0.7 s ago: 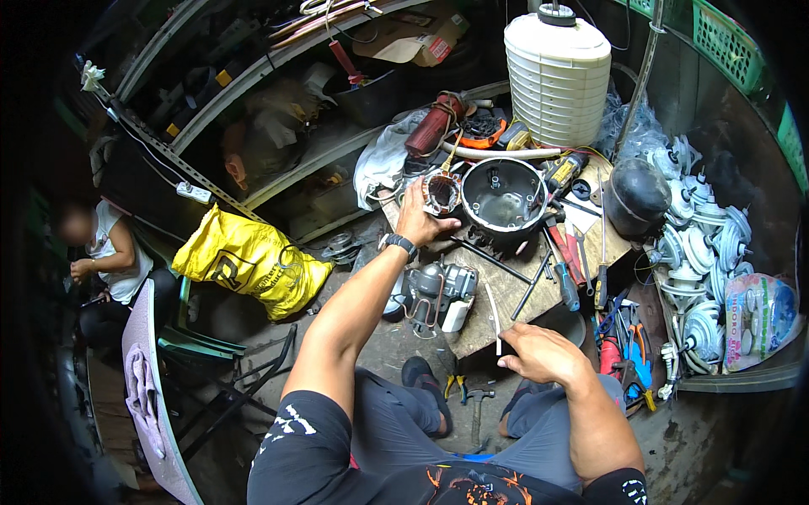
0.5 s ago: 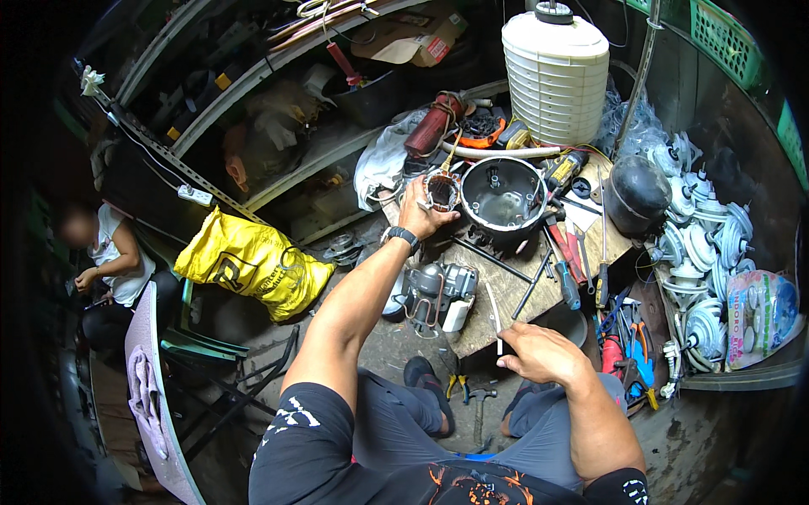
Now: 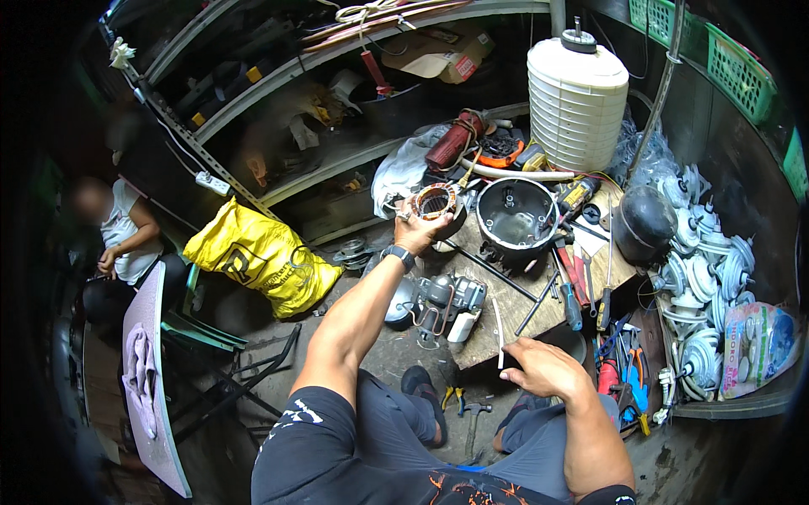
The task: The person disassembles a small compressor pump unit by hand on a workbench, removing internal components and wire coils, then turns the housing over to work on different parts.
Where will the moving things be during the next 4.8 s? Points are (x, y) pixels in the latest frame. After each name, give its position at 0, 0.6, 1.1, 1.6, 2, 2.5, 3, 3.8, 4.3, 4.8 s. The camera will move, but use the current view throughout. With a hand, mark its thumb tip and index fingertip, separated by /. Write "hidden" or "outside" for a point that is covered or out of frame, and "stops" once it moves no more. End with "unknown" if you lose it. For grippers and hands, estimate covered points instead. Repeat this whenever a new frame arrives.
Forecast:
motor stator with copper wire coils: (434, 206) (382, 271) (449, 333) (489, 365) (489, 359) (385, 261) (442, 214) (440, 225) stops
left hand: (453, 217)/(421, 196) (419, 284)/(377, 240) (486, 361)/(457, 291) (498, 373)/(509, 347) (498, 371)/(507, 344) (442, 266)/(393, 225) (466, 221)/(435, 194) (301, 448)/(290, 445) outside (308, 455)/(288, 453)
right hand: (505, 375)/(511, 352) (505, 354)/(507, 330) (492, 385)/(520, 294) (520, 381)/(513, 326) (520, 382)/(519, 324) (525, 351)/(549, 287) (527, 355)/(540, 295) (526, 366)/(529, 310) (521, 369)/(518, 318) (542, 359)/(540, 316)

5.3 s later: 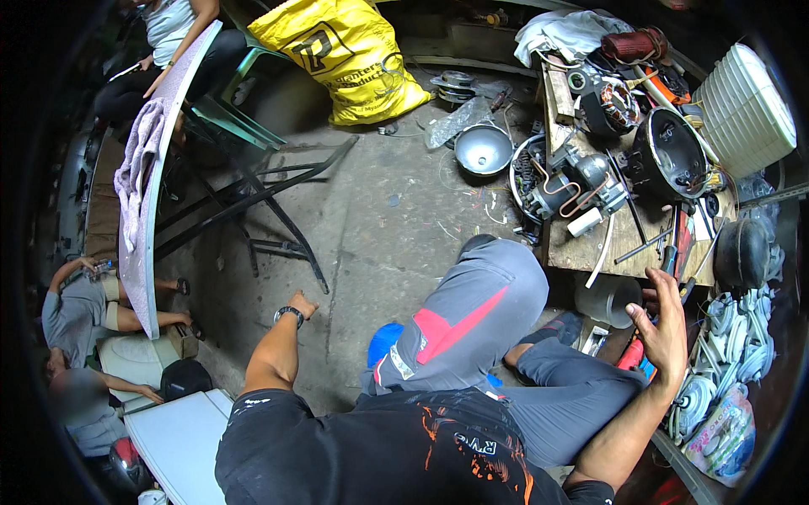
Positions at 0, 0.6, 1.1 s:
left hand: (318, 304)/(297, 291) (254, 353)/(245, 350) (251, 345)/(236, 331)

